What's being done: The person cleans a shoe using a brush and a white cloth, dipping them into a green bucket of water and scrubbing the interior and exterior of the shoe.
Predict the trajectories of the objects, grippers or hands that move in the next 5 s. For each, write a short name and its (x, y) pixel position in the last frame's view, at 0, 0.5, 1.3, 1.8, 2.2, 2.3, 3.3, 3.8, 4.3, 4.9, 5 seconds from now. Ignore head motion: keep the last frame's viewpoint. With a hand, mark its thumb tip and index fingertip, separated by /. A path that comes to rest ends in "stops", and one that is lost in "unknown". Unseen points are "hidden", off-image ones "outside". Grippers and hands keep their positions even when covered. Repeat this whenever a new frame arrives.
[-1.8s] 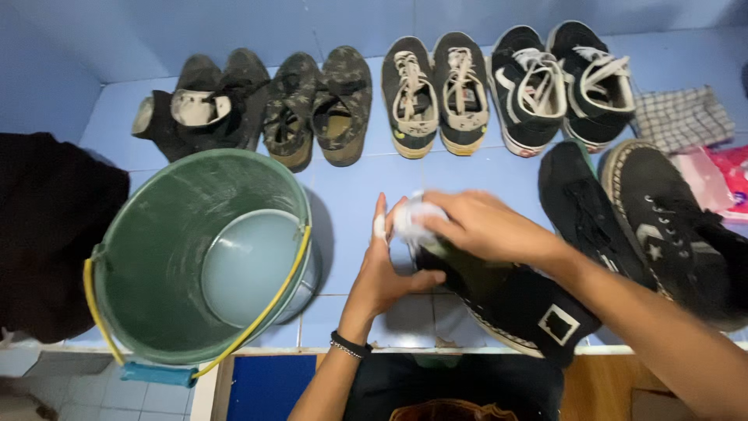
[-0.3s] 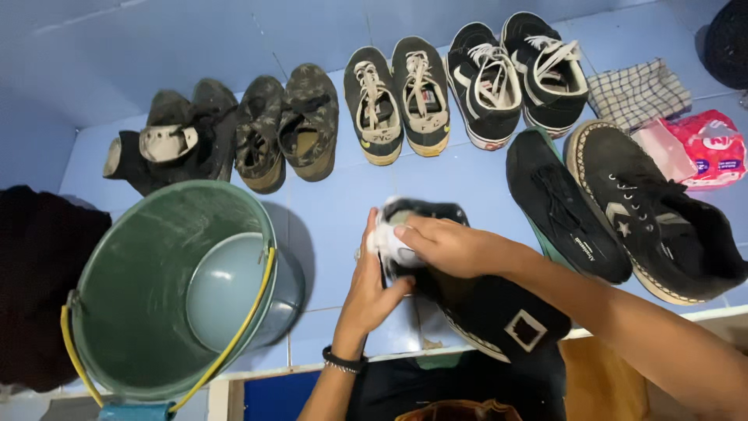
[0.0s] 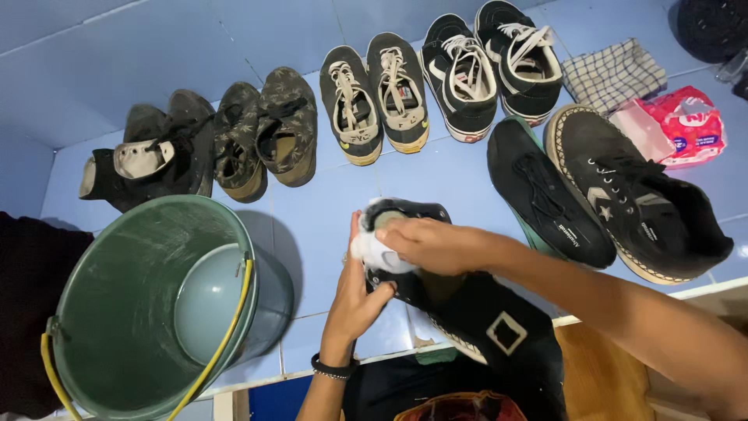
black unlaced sneaker with white tongue label: (450, 287) (435, 291) (431, 291) (429, 285) (427, 285) (422, 285) (424, 283) (429, 285) (428, 288) (414, 244) (416, 251)
white scrub brush: (379, 250) (375, 229) (371, 227) (368, 222) (368, 243) (365, 235) (362, 247) (374, 190) (402, 231) (439, 250) (442, 241)
left hand: (391, 294)/(356, 219) (375, 274)/(365, 297) (354, 283)/(355, 304) (384, 297)/(371, 273) (377, 301)/(365, 254) (375, 299)/(363, 248) (381, 305)/(381, 279) (401, 321)/(346, 272) (333, 271)/(320, 234) (356, 278)/(311, 264) (382, 304)/(334, 280)
right hand: (390, 257)/(388, 254) (377, 228)/(396, 240) (373, 229)/(385, 237) (373, 230)/(388, 234) (388, 245)/(380, 248) (371, 235)/(394, 246) (384, 260)/(380, 259) (380, 169)/(383, 197) (416, 244)/(425, 269) (454, 282)/(454, 290) (457, 271)/(455, 279)

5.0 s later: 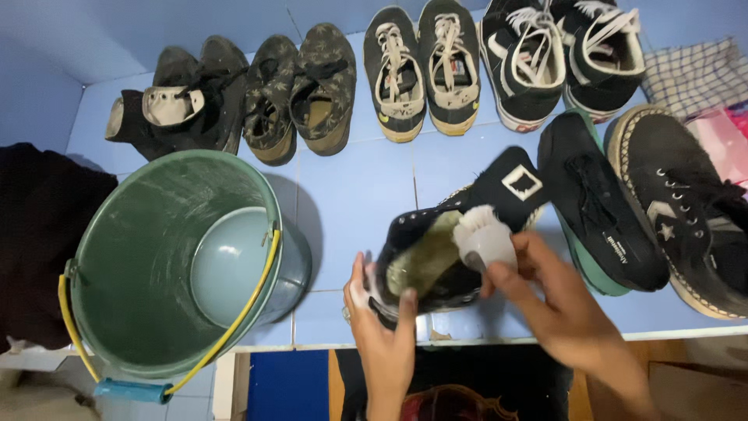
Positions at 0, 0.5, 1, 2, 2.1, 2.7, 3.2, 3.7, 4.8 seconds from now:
black unlaced sneaker with white tongue label: (450, 243) (463, 239) (454, 234) (450, 229) (453, 227) (450, 228) (449, 226) (449, 227) (455, 219)
white scrub brush: (484, 239) (404, 244) (396, 278) (411, 223) (400, 240) (403, 227) (396, 277) (391, 233) (408, 212)
left hand: (407, 294)/(358, 261) (427, 313)/(356, 262) (431, 314)/(340, 266) (427, 314)/(350, 259) (428, 309)/(353, 257) (426, 308)/(353, 258) (428, 310)/(345, 262) (427, 309)/(348, 260) (428, 300)/(358, 240)
right hand: (497, 273)/(491, 280) (410, 266)/(424, 270) (390, 303)/(412, 304) (423, 229)/(437, 243) (410, 260)/(430, 270) (417, 241)/(408, 247) (396, 296)/(420, 298) (408, 237)/(418, 247) (415, 222)/(429, 234)

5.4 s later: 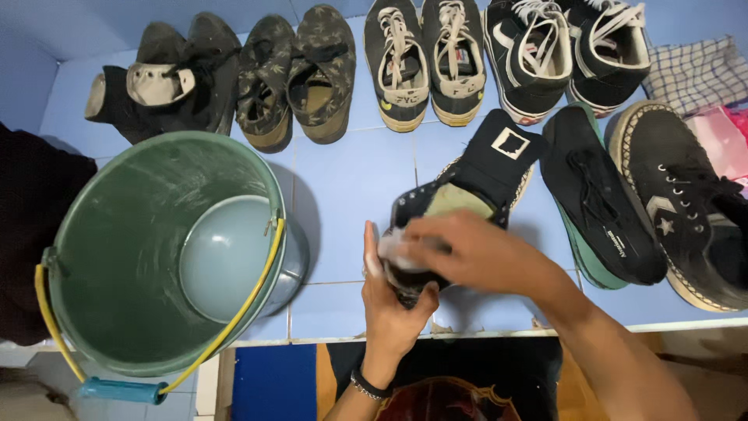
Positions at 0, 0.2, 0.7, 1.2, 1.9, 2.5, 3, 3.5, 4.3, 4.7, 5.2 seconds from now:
black unlaced sneaker with white tongue label: (458, 210) (460, 209) (458, 205) (458, 209) (453, 209) (456, 209) (458, 209) (454, 207) (453, 207) (451, 212) (457, 236)
white scrub brush: (400, 248) (400, 237) (393, 250) (394, 213) (393, 224) (405, 260) (398, 253) (400, 212) (386, 244) (386, 250) (451, 241)
left hand: (435, 290)/(368, 231) (433, 293)/(371, 232) (432, 291)/(361, 232) (430, 294)/(361, 234) (430, 291)/(357, 236) (430, 293)/(357, 231) (427, 292)/(356, 233) (427, 291)/(358, 232) (425, 294)/(354, 234) (425, 291)/(352, 237) (382, 249)/(380, 180)
right hand: (402, 253)/(420, 267) (415, 250)/(410, 254) (399, 262)/(405, 269) (407, 225)/(403, 233) (405, 234)/(413, 246) (395, 285)/(409, 284) (402, 260)/(410, 267) (412, 215)/(412, 223) (382, 258)/(393, 261) (388, 268)/(401, 268) (479, 240)/(478, 263)

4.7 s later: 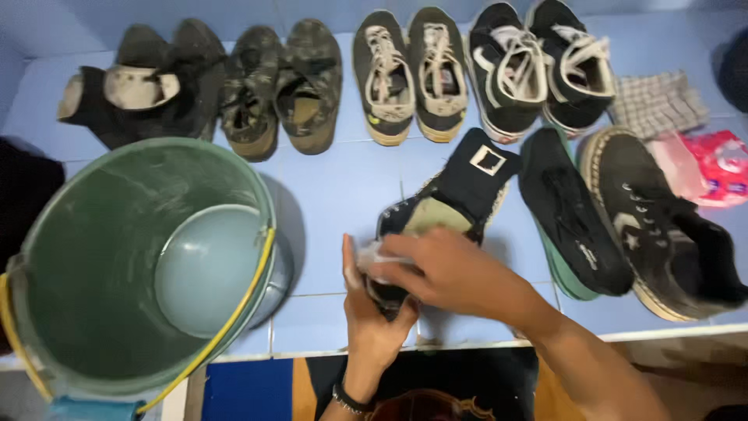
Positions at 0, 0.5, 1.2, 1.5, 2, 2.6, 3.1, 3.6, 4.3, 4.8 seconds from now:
black unlaced sneaker with white tongue label: (439, 220) (446, 244) (444, 292) (444, 287) (449, 285) (445, 287) (446, 286) (438, 286) stops
white scrub brush: (376, 257) (441, 248) (431, 196) (399, 201) (398, 219) (395, 189) (392, 228) (382, 245) (386, 211) (394, 178)
left hand: (414, 298)/(341, 244) (372, 256)/(371, 188) (375, 226)/(345, 190) (400, 282)/(374, 225) (393, 285)/(391, 228) (389, 286)/(376, 228) (391, 283)/(402, 243) (384, 279)/(384, 243) (389, 287)/(367, 228) (389, 287)/(370, 226)
right hand: (378, 275)/(391, 275) (469, 247)/(467, 270) (446, 201)/(440, 215) (396, 210)/(409, 217) (376, 235)/(395, 241) (380, 190)/(404, 194) (382, 225)/(403, 237) (391, 233)/(394, 250) (378, 218)/(403, 228) (391, 184)/(413, 198)

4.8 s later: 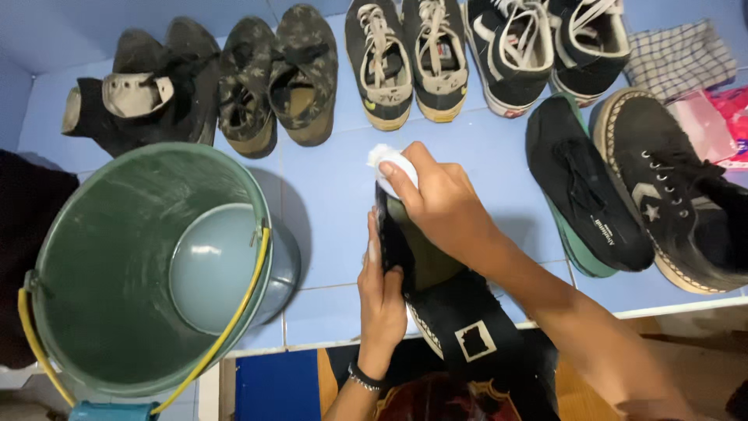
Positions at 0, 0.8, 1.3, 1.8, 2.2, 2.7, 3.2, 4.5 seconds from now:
black unlaced sneaker with white tongue label: (442, 271) (442, 269) (440, 267) (435, 260) (441, 264) (433, 261) (425, 260) (417, 253)
white scrub brush: (393, 167) (390, 151) (392, 172) (444, 137) (429, 173) (412, 213) (405, 214) (382, 219)
left hand: (395, 277)/(372, 217) (391, 275)/(372, 218) (391, 273)/(373, 218) (388, 271)/(377, 215) (388, 265)/(381, 217) (380, 240)/(382, 219) (381, 221)/(384, 210) (392, 274)/(364, 218)
right hand: (389, 173)/(413, 187) (371, 157)/(402, 159) (372, 179)/(398, 174) (423, 140)/(445, 140) (443, 167)/(465, 180) (402, 251)/(402, 234) (412, 256)/(408, 235) (393, 249)/(397, 248)

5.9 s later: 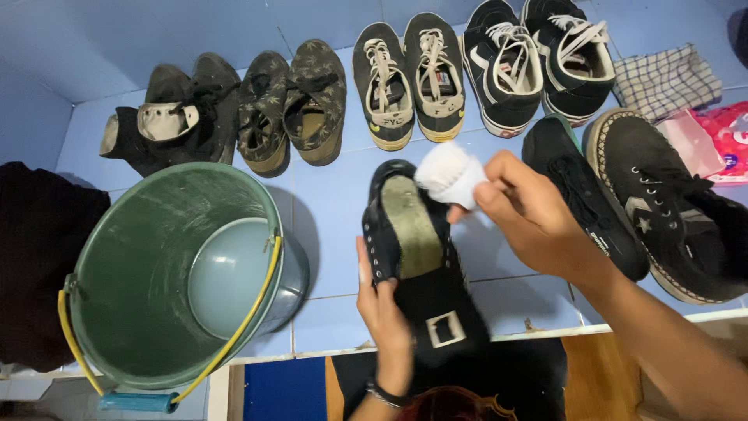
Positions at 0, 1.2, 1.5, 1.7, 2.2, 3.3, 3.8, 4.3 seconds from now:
black unlaced sneaker with white tongue label: (421, 263) (462, 275) (449, 260) (442, 256) stops
white scrub brush: (451, 177) (463, 271) (425, 291) (416, 267) (423, 257) (418, 262) (423, 286) (416, 276)
left hand: (388, 286)/(359, 245) (425, 275)/(444, 255) (398, 262)/(411, 237) (391, 266)/(400, 242) (391, 269)/(398, 241) (387, 276)/(396, 243) (386, 281)/(393, 243) (384, 281)/(390, 242)
right hand: (480, 191)/(497, 209) (478, 311)/(481, 299) (431, 335)/(440, 316) (425, 308)/(423, 296) (430, 299)/(422, 299) (427, 301)/(434, 300) (419, 332)/(440, 321) (445, 298)/(436, 304)

